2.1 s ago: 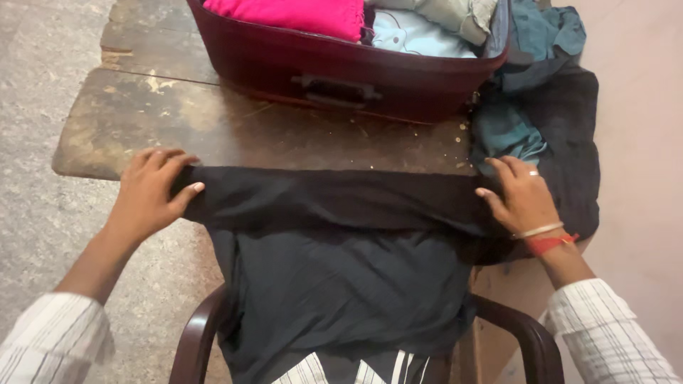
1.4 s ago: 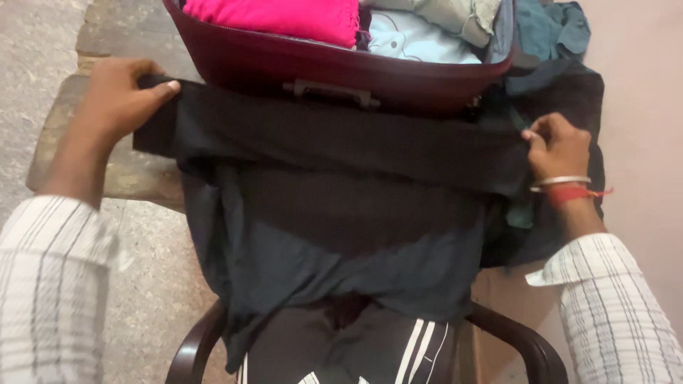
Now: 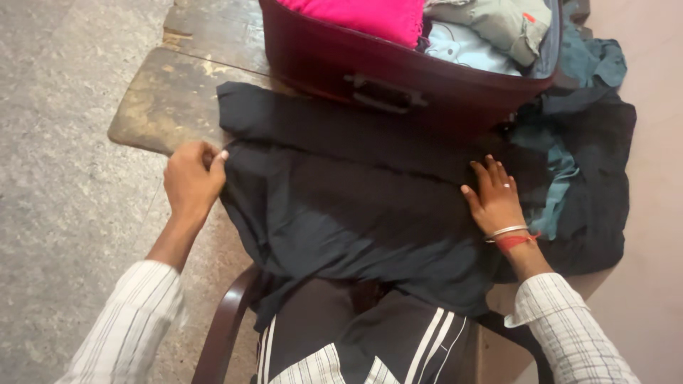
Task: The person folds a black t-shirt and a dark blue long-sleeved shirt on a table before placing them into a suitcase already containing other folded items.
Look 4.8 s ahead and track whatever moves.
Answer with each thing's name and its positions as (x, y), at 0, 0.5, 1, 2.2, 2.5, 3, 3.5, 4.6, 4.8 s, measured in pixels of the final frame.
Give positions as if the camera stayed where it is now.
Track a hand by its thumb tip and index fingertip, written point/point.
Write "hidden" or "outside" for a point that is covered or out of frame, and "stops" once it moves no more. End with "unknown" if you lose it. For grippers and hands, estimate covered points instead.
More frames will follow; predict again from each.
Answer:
black t-shirt: (357, 197) (362, 194) (373, 198) (372, 196) (373, 199) (368, 198) (363, 196) (370, 180) (372, 171)
left hand: (225, 154)/(215, 155) (249, 248)/(242, 249) (222, 219)/(238, 223) (224, 225)/(225, 223) (231, 214)/(232, 221) (244, 195)/(243, 192) (217, 214)/(216, 211) (194, 157)/(190, 146) (211, 133)/(207, 119)
right hand: (465, 188)/(477, 163) (379, 272)/(376, 243) (299, 278)/(291, 267) (331, 247)/(328, 239) (331, 252)/(326, 246) (335, 231)/(340, 248) (466, 279)/(477, 278) (551, 260)/(569, 257) (555, 228)/(567, 226)

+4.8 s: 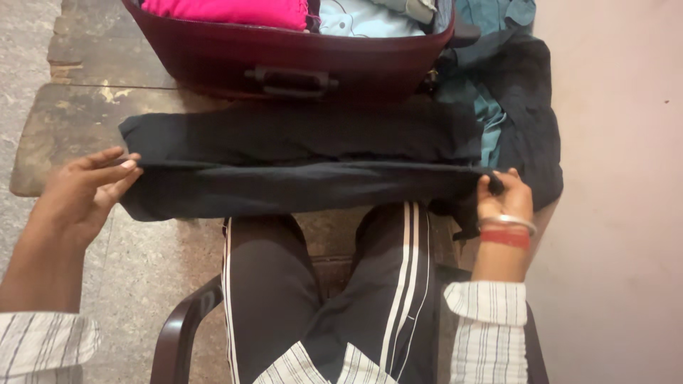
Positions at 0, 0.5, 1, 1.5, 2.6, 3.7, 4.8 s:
black t-shirt: (309, 162) (312, 151) (292, 153) (279, 152) (265, 150) (272, 150) (275, 157)
left hand: (126, 165)/(119, 152) (182, 156)/(149, 133) (152, 142)/(122, 126) (268, 157)/(259, 121) (93, 137)/(77, 113) (58, 185)/(57, 152) (238, 147)/(220, 111)
right hand: (499, 173)/(510, 167) (463, 153)/(484, 137) (358, 164)/(371, 135) (334, 157)/(340, 127) (308, 151)/(306, 121) stops

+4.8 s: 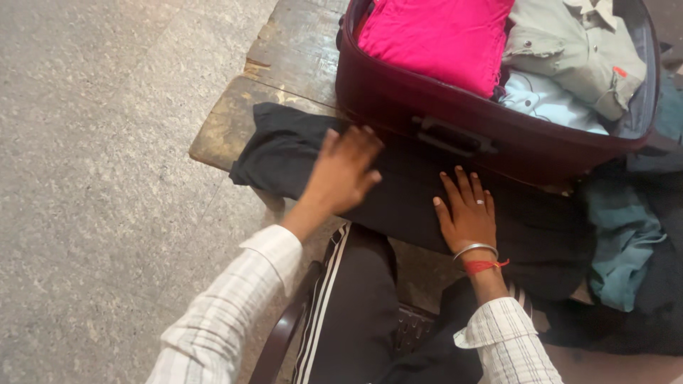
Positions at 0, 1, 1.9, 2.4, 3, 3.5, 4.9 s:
black t-shirt: (403, 194) (390, 188) (398, 192) (417, 195) (443, 203) (395, 193) (360, 172)
left hand: (375, 175)/(373, 138) (431, 199)/(438, 170) (415, 217)/(419, 181) (462, 265)/(487, 233) (510, 277)/(520, 237) (521, 252)/(528, 215) (456, 225)/(459, 192)
right hand: (437, 201)/(444, 173) (429, 198)/(446, 171) (566, 256)/(608, 248) (551, 281)/(534, 291) (595, 286)/(610, 280) (543, 235)/(568, 230) (469, 205)/(487, 204)

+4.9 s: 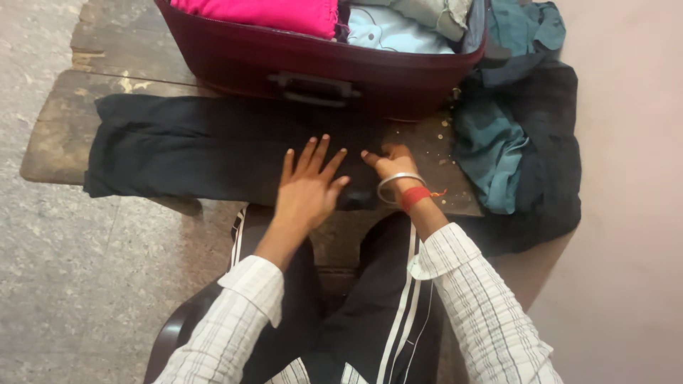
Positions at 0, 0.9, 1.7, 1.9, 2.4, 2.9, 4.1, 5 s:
black t-shirt: (245, 149) (284, 158) (271, 155) (279, 156) (283, 158) (322, 175) (326, 184) (331, 172)
left hand: (349, 178)/(345, 144) (333, 148)/(346, 135) (317, 172)/(308, 139) (276, 150)/(252, 114) (235, 136)/(208, 134) (394, 169)/(379, 126) (335, 211)/(359, 223) (304, 153)/(302, 132)
right hand: (366, 154)/(385, 149) (369, 142)/(383, 137) (320, 164)/(327, 128) (320, 163)/(327, 131) (319, 168)/(329, 136) (343, 161)/(352, 141) (372, 191)/(369, 161) (370, 160)/(373, 149)

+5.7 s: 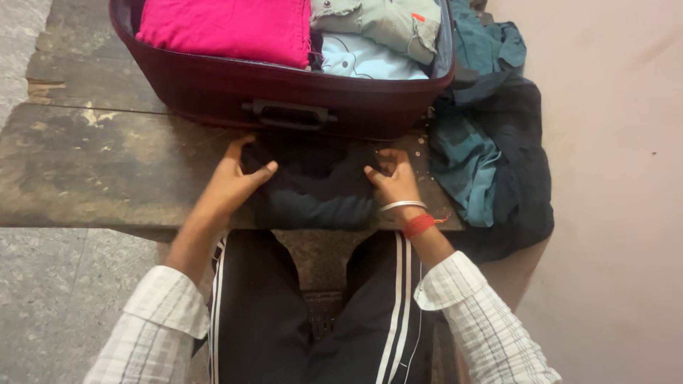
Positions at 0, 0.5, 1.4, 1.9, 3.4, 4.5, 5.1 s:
left hand: (273, 166)/(254, 137) (260, 155)/(252, 133) (297, 156)/(293, 144) (321, 179)/(318, 148) (327, 179)/(321, 148) (315, 184)/(296, 145) (277, 158)/(267, 137)
right hand: (367, 169)/(382, 152) (367, 168)/(372, 145) (339, 156)/(337, 141) (323, 177)/(327, 143) (329, 180)/(330, 145) (334, 182)/(354, 150) (336, 182)/(355, 149)

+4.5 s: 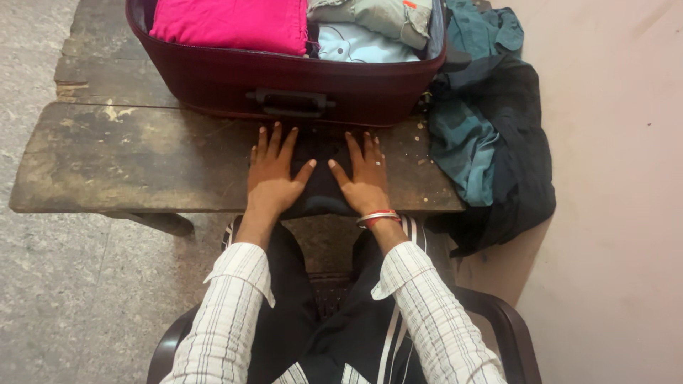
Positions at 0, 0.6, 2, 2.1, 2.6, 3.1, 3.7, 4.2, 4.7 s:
black t-shirt: (318, 174) (311, 171) (312, 191) (312, 192) (337, 73) (374, 13) (373, 14) (378, 2) (357, 12)
left hand: (313, 165)/(293, 127) (276, 140)/(265, 121) (274, 178)/(260, 170) (276, 180)/(261, 170) (288, 59)/(275, 38) outside outside outside (370, 15)/outside
right hand: (331, 163)/(349, 131) (333, 162)/(351, 131) (345, 174)/(360, 168) (348, 174)/(358, 168) (400, 72)/(409, 48) outside (418, 10)/outside outside (368, 22)/outside

